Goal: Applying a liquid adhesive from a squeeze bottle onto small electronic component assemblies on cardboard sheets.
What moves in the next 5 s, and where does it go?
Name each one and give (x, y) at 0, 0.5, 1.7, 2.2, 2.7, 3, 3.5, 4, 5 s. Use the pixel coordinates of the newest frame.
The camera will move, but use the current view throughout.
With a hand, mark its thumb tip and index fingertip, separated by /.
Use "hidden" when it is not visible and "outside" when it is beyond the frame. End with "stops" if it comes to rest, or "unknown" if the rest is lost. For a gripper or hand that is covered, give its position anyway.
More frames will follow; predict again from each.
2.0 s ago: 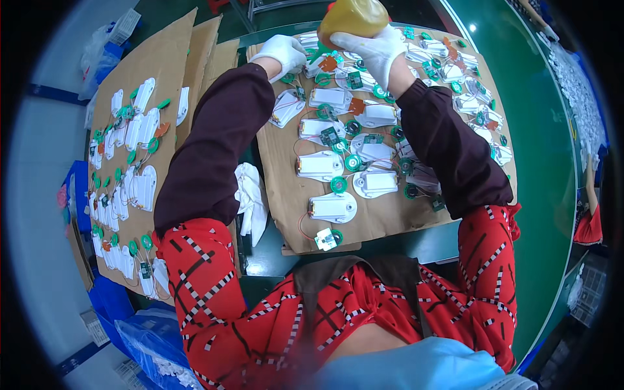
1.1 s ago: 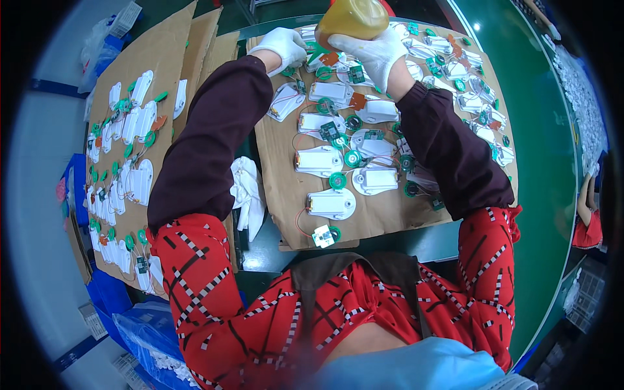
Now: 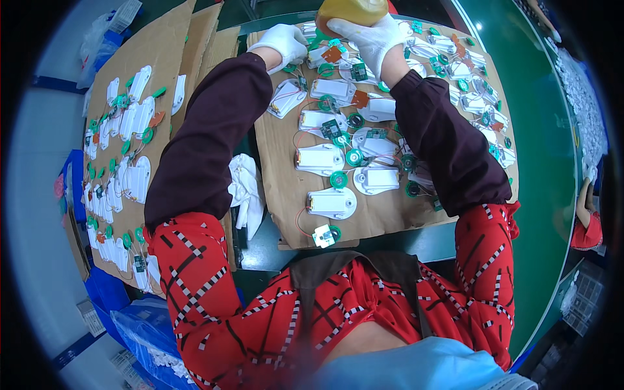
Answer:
amber squeeze bottle with green nozzle: (350, 12) (349, 15) (385, 14) (510, 25) (453, 3) outside outside outside outside
left hand: (302, 52)/(302, 46) (304, 53)/(304, 47) (303, 52)/(301, 45) (296, 26)/(299, 23) (310, 31)/(307, 28) (296, 27)/(293, 22) stops
right hand: (328, 26)/(340, 1) (331, 33)/(343, 13) (366, 23)/outside (516, 22)/outside (490, 26)/outside outside outside outside outside

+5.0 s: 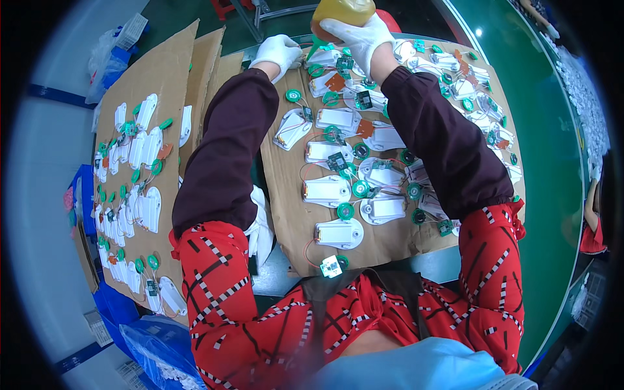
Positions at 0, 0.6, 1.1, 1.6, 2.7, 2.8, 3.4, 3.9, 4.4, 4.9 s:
amber squeeze bottle with green nozzle: (342, 14) (344, 15) (342, 11) (432, 4) (489, 60) (475, 52) (431, 34) (418, 34) (417, 35) (424, 36)
left hand: (299, 51)/(296, 48) (300, 51)/(297, 50) (296, 51)/(294, 48) (298, 59)/(294, 51) (362, 61)/(358, 57) (366, 59)/(361, 54) (380, 58)/(366, 41) (384, 69)/(368, 55) (379, 66)/(364, 52) (379, 63)/(364, 55)
right hand: (321, 24)/(332, 1) (323, 22)/(336, 1) (324, 21)/(338, 8) (424, 8)/outside (467, 76)/(480, 59) (452, 75)/(464, 55) (408, 40)/(429, 20) (397, 38)/(422, 18) (394, 48)/(416, 17) (401, 48)/(415, 20)

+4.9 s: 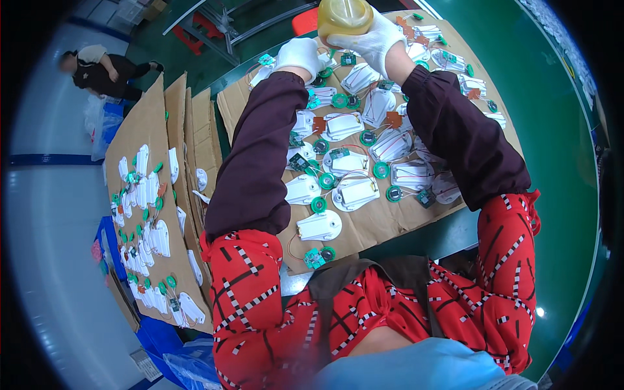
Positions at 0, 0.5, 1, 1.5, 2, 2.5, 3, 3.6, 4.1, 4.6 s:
amber squeeze bottle with green nozzle: (344, 19) (355, 13) (536, 46) (574, 120) (535, 95) (524, 95) (402, 59) (369, 52) (359, 52) (354, 48)
left hand: (326, 58)/(312, 55) (324, 57)/(312, 56) (326, 55)/(303, 43) (307, 62)/(303, 58) (295, 61)/(293, 45) (312, 98)/(307, 91) (313, 88)/(312, 82) (323, 81)/(316, 73) (327, 86)/(320, 72) (329, 81)/(320, 75)
right hand: (324, 39)/(333, 6) (335, 29)/outside (523, 27)/outside (582, 136)/(576, 83) (546, 110)/(538, 58) (525, 99)/(523, 54) (379, 83)/(387, 53) (345, 75)/(354, 48) (334, 81)/(352, 43) (330, 77)/(347, 42)

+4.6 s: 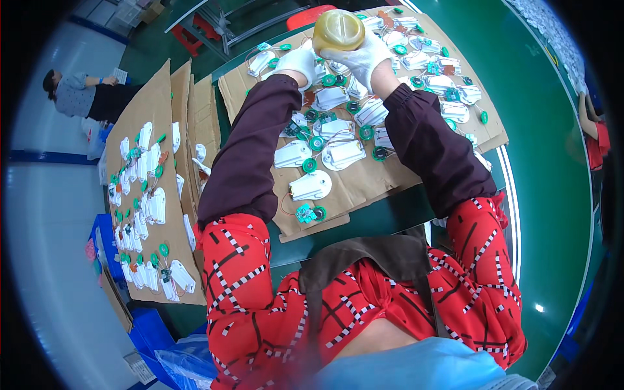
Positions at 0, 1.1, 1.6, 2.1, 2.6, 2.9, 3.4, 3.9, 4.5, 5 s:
amber squeeze bottle with green nozzle: (338, 32) (334, 37) (344, 36) (345, 33) (337, 41) (344, 39) (447, 24) (433, 19) (412, 21) (388, 22)
left hand: (319, 67)/(311, 63) (319, 68)/(309, 58) (313, 73)/(308, 64) (316, 70)/(308, 63) (318, 67)/(313, 48) (316, 70)/(308, 62) (318, 68)/(308, 49) (338, 56)/(331, 53) (331, 59)/(324, 56) (337, 60)/(331, 55)
right hand: (318, 55)/(333, 29) (318, 60)/(331, 31) (326, 58)/(337, 31) (327, 53)/(339, 26) (318, 64)/(330, 33) (326, 63)/(336, 34) (441, 21)/(438, 4) (422, 20)/(424, 9) (398, 25)/(399, 13) (374, 26)/(397, 8)

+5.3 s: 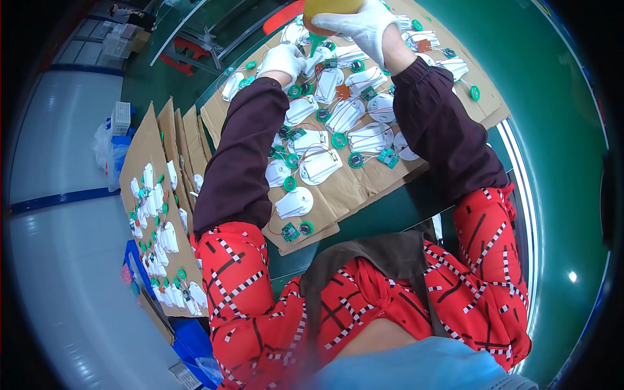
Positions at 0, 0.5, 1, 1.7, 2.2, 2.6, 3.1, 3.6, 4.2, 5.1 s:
amber squeeze bottle with green nozzle: (331, 10) (341, 3) (330, 7) (307, 18) (308, 20) (304, 23) (305, 28) (309, 22) (305, 25) (304, 28)
left hand: (303, 60)/(298, 59) (306, 56)/(301, 56) (300, 58)/(295, 60) (292, 60)/(291, 59) (292, 62)/(287, 60) (288, 66)/(282, 65) (288, 68)/(283, 67) unknown
right hand: (315, 21)/outside (324, 13)/outside (314, 23)/outside (292, 41)/(303, 16) (293, 43)/(301, 20) (293, 46)/(300, 22) (292, 52)/(300, 25) (295, 43)/(300, 18) (290, 50)/(300, 22) (291, 55)/(299, 24)

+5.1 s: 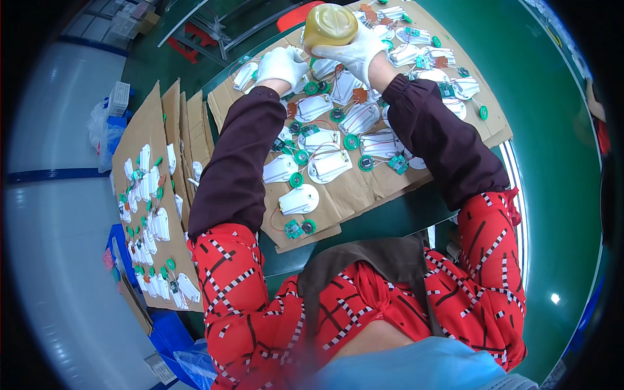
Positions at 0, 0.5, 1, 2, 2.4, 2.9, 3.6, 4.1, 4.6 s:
amber squeeze bottle with green nozzle: (330, 27) (335, 28) (334, 30) (492, 23) (529, 49) (573, 93) (539, 50) (338, 250) (289, 292)
left hand: (304, 66)/(300, 65) (304, 67)/(298, 65) (304, 69)/(297, 67) (310, 66)/(298, 65) (316, 39)/(308, 36) (253, 34)/(241, 35) (329, 212)/(332, 198) (279, 258)/(331, 195) (270, 302)/(299, 263)
right hand: (313, 51)/(325, 23) (312, 54)/(325, 24) (315, 57)/(325, 28) (496, 27)/(487, 1) (502, 44)/(509, 26) (564, 103)/(559, 85) (544, 55)/(535, 28) (351, 248)/(338, 249) (412, 248)/(412, 240)

